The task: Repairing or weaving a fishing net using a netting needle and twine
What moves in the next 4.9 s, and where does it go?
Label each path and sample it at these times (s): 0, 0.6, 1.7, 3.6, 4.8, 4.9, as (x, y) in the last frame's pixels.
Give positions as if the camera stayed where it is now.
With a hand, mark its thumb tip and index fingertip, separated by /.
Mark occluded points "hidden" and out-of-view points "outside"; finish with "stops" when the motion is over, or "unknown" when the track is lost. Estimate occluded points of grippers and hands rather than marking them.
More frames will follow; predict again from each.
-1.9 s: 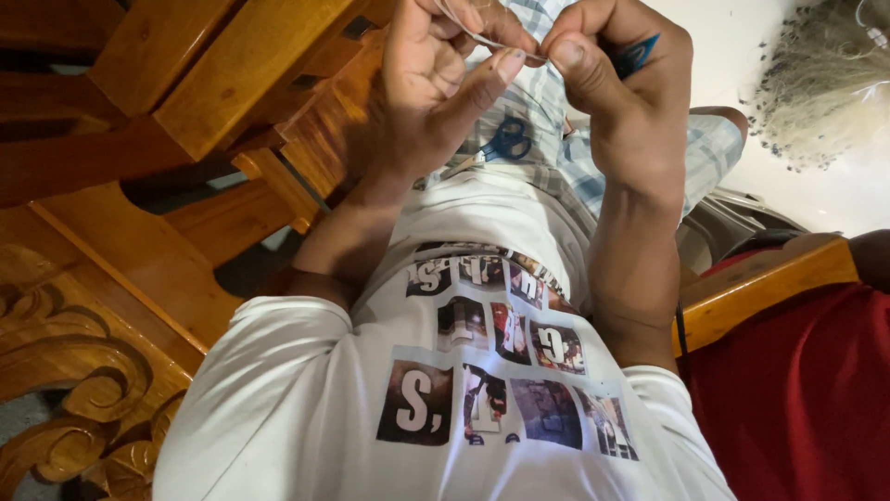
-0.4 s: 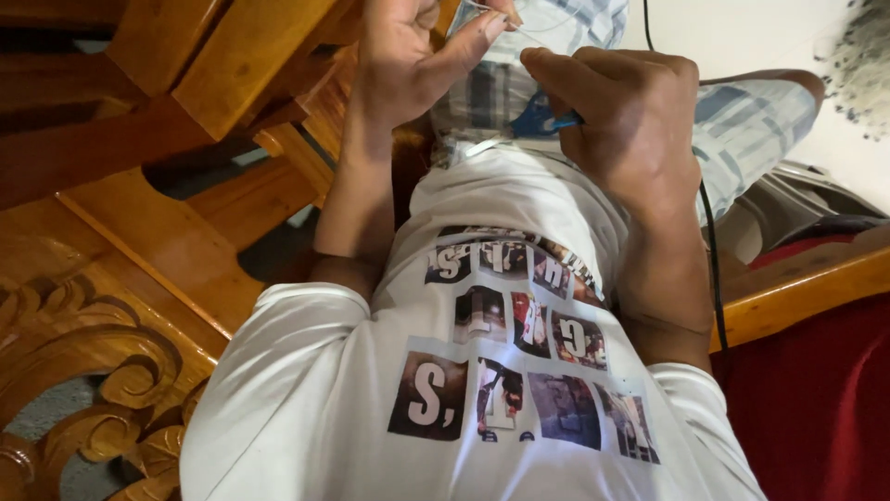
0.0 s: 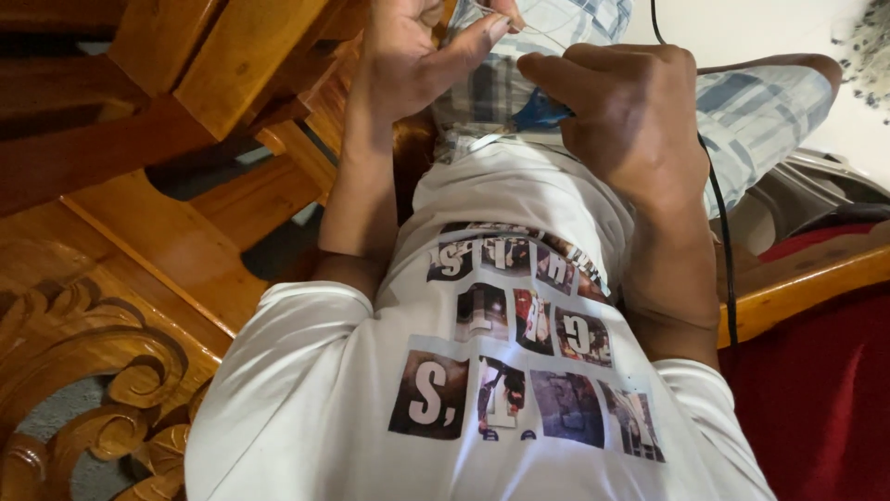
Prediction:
blue netting needle: (563, 113) (558, 111) (648, 69) hidden (610, 36) (617, 36)
fishing net edge with white cord: (489, 11) (500, 16) outside outside outside outside
left hand: (499, 14)/(508, 25) (502, 28)/(493, 21) outside outside (515, 8)/outside (531, 20)/outside
right hand: (597, 84)/(528, 78) (589, 84)/(567, 119) (578, 28)/(574, 9) (524, 90)/(551, 53) (601, 37)/(618, 24) (611, 39)/(632, 11)

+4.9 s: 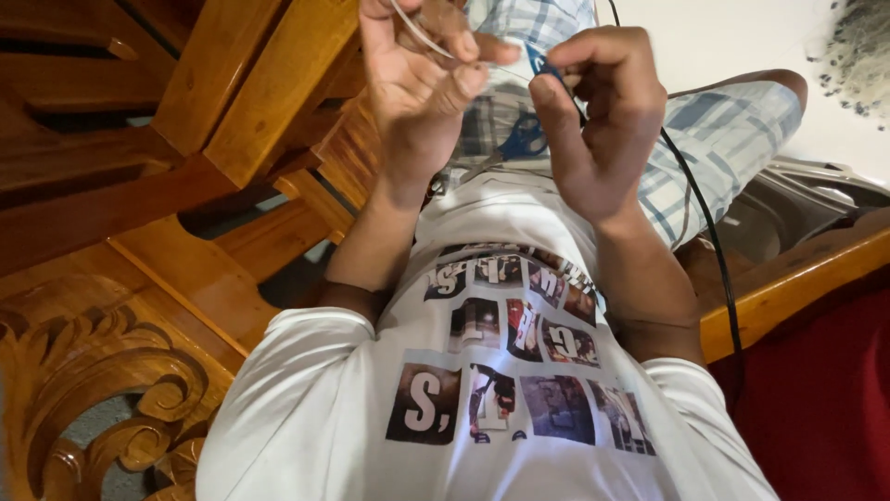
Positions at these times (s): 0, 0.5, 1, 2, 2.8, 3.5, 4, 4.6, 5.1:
blue netting needle: (551, 74) (632, 76) (590, 80) hidden (573, 60) (558, 53) (499, 268) (556, 163) (611, 61)
fishing net edge with white cord: (434, 47) (470, 55) (447, 39) (470, 43) (474, 66) (455, 63) (423, 58) (448, 51) (445, 54)
left hand: (481, 68)/outside (519, 82)/(472, 21) (498, 60)/outside (527, 85)/(473, 26) (516, 105)/(473, 39) (503, 96)/(455, 38) (478, 81)/(429, 31) (523, 88)/(460, 25) (482, 107)/(456, 35)
right hand: (545, 76)/(561, 54) (616, 79)/(625, 53) (609, 66)/(602, 45) (608, 94)/(602, 63) (567, 46)/(570, 35) (548, 58)/(557, 26) (487, 256)/(479, 276) (580, 139)/(581, 132) (602, 112)/(567, 30)

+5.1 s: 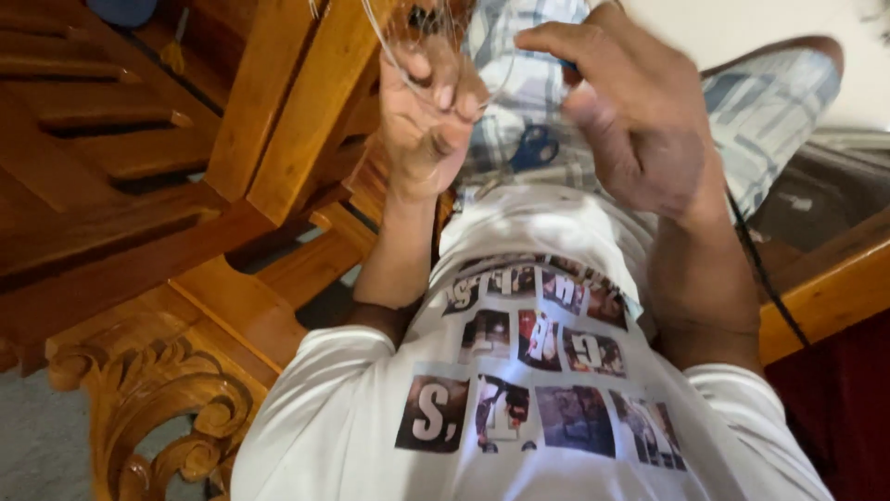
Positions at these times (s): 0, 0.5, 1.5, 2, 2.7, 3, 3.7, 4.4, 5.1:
blue netting needle: (570, 65) (499, 123) (570, 91) (603, 81) (590, 75) (606, 60) (629, 74) (636, 63) (855, 251)
fishing net edge with white cord: (414, 84) (435, 95) (441, 81) (452, 74) (457, 64) (460, 66) (478, 67) (471, 55) (444, 67)
left hand: (456, 126)/(422, 66) (465, 170)/(440, 76) (491, 105)/(447, 77) (506, 92)/(463, 71) (480, 66)/(462, 54) (495, 74)/(469, 62) (522, 85)/(491, 66) (511, 68)/(480, 48) (487, 74)/(458, 70)
right hand: (563, 116)/(529, 43) (510, 115)/(520, 110) (561, 91)/(538, 87) (614, 67)/(582, 72) (586, 64)/(556, 65) (601, 53)/(570, 54) (641, 67)/(608, 44) (672, 47)/(632, 31) (835, 150)/(785, 160)

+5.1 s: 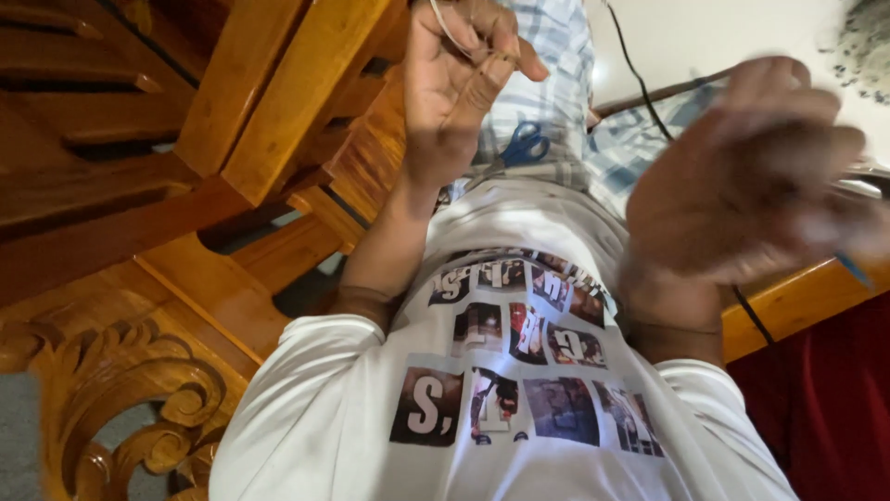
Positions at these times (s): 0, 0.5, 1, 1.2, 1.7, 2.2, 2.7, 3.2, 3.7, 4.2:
blue netting needle: (841, 257) (553, 118) (573, 120) (579, 117) (569, 115) (561, 112) (549, 93) (522, 115) (534, 113) (602, 90)
fishing net edge with white cord: (463, 49) (450, 64) (459, 61) (461, 58) (400, 39) (409, 45) (460, 56) (458, 59) (456, 58) (448, 31)
left hand: (506, 61)/(476, 53) (493, 80)/(464, 61) (495, 75)/(467, 57) (498, 72)/(471, 54) (447, 46)/(413, 42) (446, 54)/(420, 39) (483, 67)/(464, 53) (489, 63)/(470, 56) (486, 76)/(471, 54) (458, 40)/(458, 20)
right hand: (833, 162)/(782, 169) (504, 85)/(516, 70) (530, 76)/(539, 76) (534, 79)/(544, 73) (504, 97)/(576, 25) (510, 111)/(499, 124) (496, 98)/(490, 113) (497, 111)/(487, 131) (492, 116)/(482, 119) (533, 84)/(518, 84)

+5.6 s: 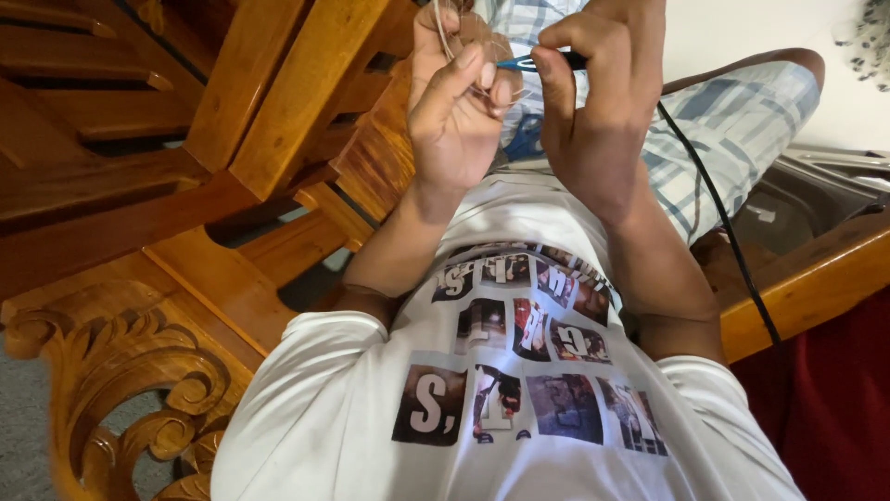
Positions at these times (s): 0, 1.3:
blue netting needle: (545, 63) (462, 240)
fishing net edge with white cord: (452, 56) (389, 56)
left hand: (480, 55)/(457, 32) (418, 53)/(398, 40)
right hand: (546, 39)/(552, 32) (489, 221)/(451, 211)

